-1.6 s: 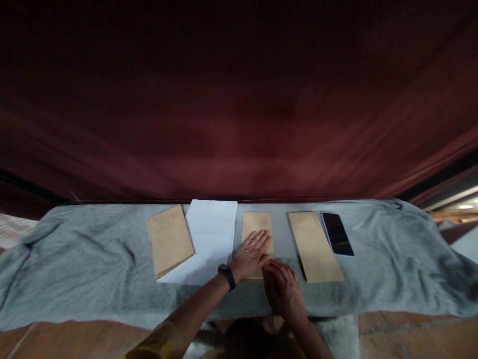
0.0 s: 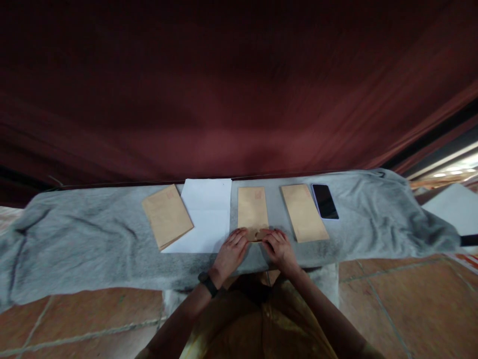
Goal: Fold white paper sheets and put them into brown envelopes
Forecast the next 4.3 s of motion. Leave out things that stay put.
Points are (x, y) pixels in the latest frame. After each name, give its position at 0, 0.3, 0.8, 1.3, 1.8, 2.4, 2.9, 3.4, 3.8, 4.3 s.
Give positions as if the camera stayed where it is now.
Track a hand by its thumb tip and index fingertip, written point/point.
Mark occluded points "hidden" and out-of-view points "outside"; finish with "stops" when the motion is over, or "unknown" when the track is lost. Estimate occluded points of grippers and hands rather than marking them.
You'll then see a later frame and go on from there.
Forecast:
left hand: (246, 244)/(251, 239) (245, 243)/(249, 238) (248, 245)/(255, 233) (266, 238)/(266, 222) (267, 208)/(266, 195) (259, 243)/(262, 226) (261, 266)/(261, 239) (261, 266)/(261, 241) (260, 264)/(262, 239) (262, 265)/(258, 238)
right hand: (264, 243)/(262, 243) (264, 241)/(262, 238) (256, 255)/(253, 239) (254, 257)/(252, 242) (255, 254)/(254, 236) (255, 256)/(254, 239) (264, 254)/(261, 236) (253, 225)/(253, 210) (255, 207)/(259, 195) (253, 238)/(252, 222)

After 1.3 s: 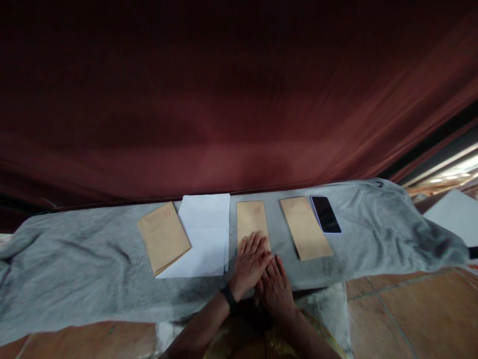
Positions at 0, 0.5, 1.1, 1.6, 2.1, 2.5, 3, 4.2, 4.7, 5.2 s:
left hand: (268, 257)/(268, 239) (267, 223)/(266, 209) (261, 263)/(264, 244) (265, 290)/(263, 259) (264, 289)/(263, 260) (263, 287)/(264, 259) (265, 287)/(259, 258) (263, 232)/(265, 217) (260, 234)/(261, 219) (241, 246)/(241, 238)
right hand: (256, 279)/(254, 262) (257, 276)/(256, 256) (257, 277)/(255, 259) (267, 275)/(263, 256) (254, 242)/(254, 227) (256, 223)/(259, 210) (254, 257)/(253, 239) (255, 274)/(254, 254) stops

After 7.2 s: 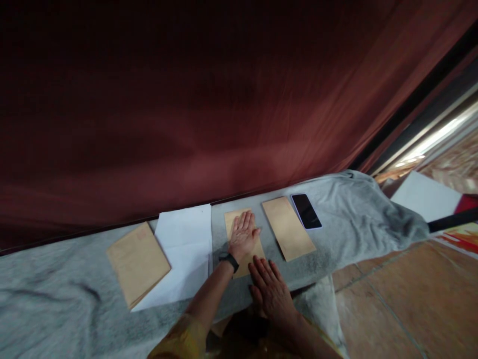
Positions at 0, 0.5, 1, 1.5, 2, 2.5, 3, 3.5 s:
left hand: (258, 231)/(254, 216) (254, 249)/(259, 234) (257, 295)/(258, 270) (256, 301)/(259, 274) (257, 301)/(259, 272) (257, 301)/(260, 274) (249, 302)/(255, 277) (266, 267)/(267, 252)
right hand: (254, 286)/(250, 266) (255, 287)/(249, 268) (259, 273)/(250, 259) (244, 239)/(245, 222) (227, 241)/(225, 229) (244, 241)/(245, 225) (259, 294)/(256, 269) (310, 248)/(307, 236)

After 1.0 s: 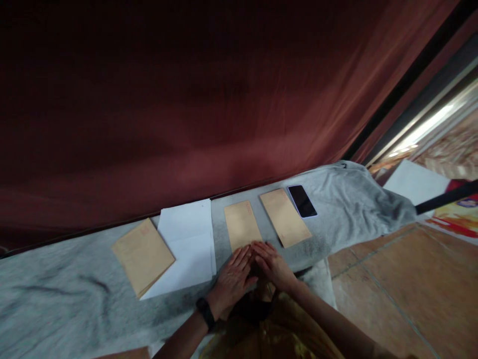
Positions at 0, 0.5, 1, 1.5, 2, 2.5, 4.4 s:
left hand: (257, 279)/(258, 257) (257, 284)/(259, 260) (257, 285)/(259, 259) (257, 285)/(259, 261) (250, 286)/(254, 263) (265, 254)/(265, 241) (286, 229)/(280, 217)
right hand: (258, 259)/(250, 247) (243, 229)/(244, 214) (227, 232)/(225, 221) (243, 231)/(244, 217) (259, 278)/(256, 256) (306, 234)/(303, 224) (305, 238)/(303, 226)

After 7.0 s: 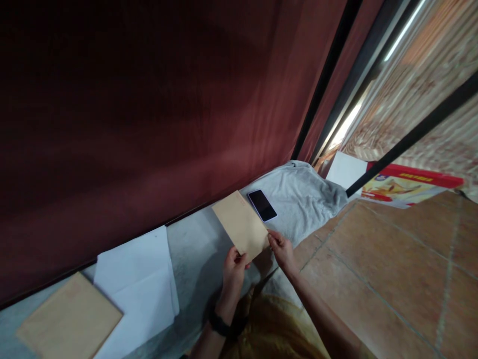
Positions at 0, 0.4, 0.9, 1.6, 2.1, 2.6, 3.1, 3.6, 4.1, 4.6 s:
white paper sheet: (134, 290) (134, 290) (134, 290) (134, 290) (134, 290) (134, 290) (134, 290) (133, 292) (128, 292) (195, 273)
left hand: (250, 253)/(246, 252) (250, 251)/(244, 241) (250, 250)/(240, 236) (243, 243)/(235, 232) (246, 234)/(234, 220) (230, 257)/(221, 239) (177, 325)/(159, 314) (145, 336)/(150, 336) (134, 334)/(137, 343) (231, 303)/(232, 294)
right hand: (269, 235)/(263, 232) (272, 234)/(267, 232) (271, 233)/(268, 230) (270, 233)/(267, 229) (270, 234)/(268, 229) (273, 237)/(272, 228) (198, 303)/(188, 294) (196, 300)/(187, 294) (193, 292)/(188, 285) (221, 266)/(221, 253)

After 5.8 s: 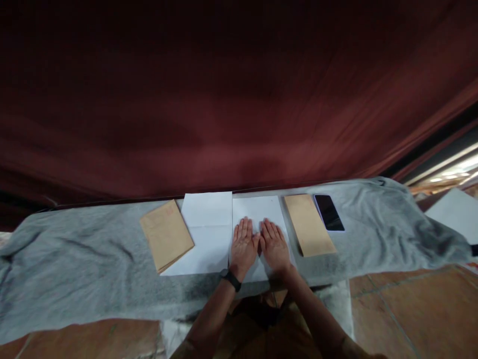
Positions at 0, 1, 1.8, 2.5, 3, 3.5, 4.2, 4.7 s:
left hand: (257, 236)/(252, 221) (247, 224)/(237, 212) (248, 208)/(240, 199) (255, 249)/(253, 231) (257, 266)/(247, 246) (267, 274)/(270, 252) (250, 272)/(246, 252) (251, 241)/(247, 225)
right hand: (261, 238)/(260, 223) (267, 238)/(274, 222) (265, 208)/(272, 197) (263, 251)/(268, 233) (274, 270)/(281, 249) (273, 273)/(274, 251) (278, 268)/(282, 249) (265, 238)/(269, 223)

